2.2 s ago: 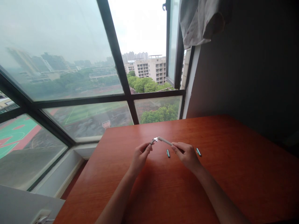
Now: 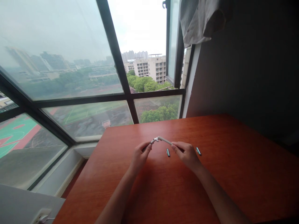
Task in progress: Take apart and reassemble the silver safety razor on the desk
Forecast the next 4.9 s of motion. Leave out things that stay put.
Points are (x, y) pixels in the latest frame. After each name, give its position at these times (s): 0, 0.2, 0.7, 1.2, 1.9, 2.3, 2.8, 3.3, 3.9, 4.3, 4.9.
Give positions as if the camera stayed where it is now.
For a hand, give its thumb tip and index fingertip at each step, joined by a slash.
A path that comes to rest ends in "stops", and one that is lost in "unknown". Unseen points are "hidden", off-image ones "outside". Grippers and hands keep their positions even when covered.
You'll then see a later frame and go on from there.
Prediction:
silver razor handle: (153, 142) (154, 142) (154, 146) (156, 147) (154, 146) (154, 147) (155, 146) (154, 144) stops
gray cleaning toothbrush: (169, 142) (169, 142) (166, 143) (164, 146) (165, 143) (166, 142) (167, 143) (168, 142) stops
left hand: (152, 146)/(154, 145) (153, 146)/(154, 145) (155, 145)/(159, 145) (157, 147)/(159, 146) (155, 145)/(158, 144) (156, 145)/(159, 144) (156, 145)/(161, 146) (154, 144)/(158, 146) stops
right hand: (173, 146)/(169, 147) (173, 146)/(169, 147) (171, 147)/(167, 146) (167, 150)/(165, 154) (169, 148)/(164, 148) (169, 147)/(165, 149) (171, 146)/(167, 145) (172, 146)/(168, 145) stops

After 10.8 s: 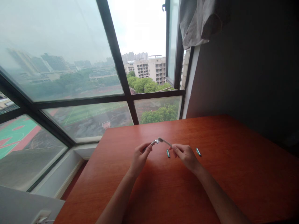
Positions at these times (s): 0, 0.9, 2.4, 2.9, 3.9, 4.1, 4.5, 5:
right hand: (173, 146)/(170, 152) (174, 146)/(171, 144) (172, 148)/(169, 147) (173, 146)/(170, 146) (173, 147)/(169, 147) stops

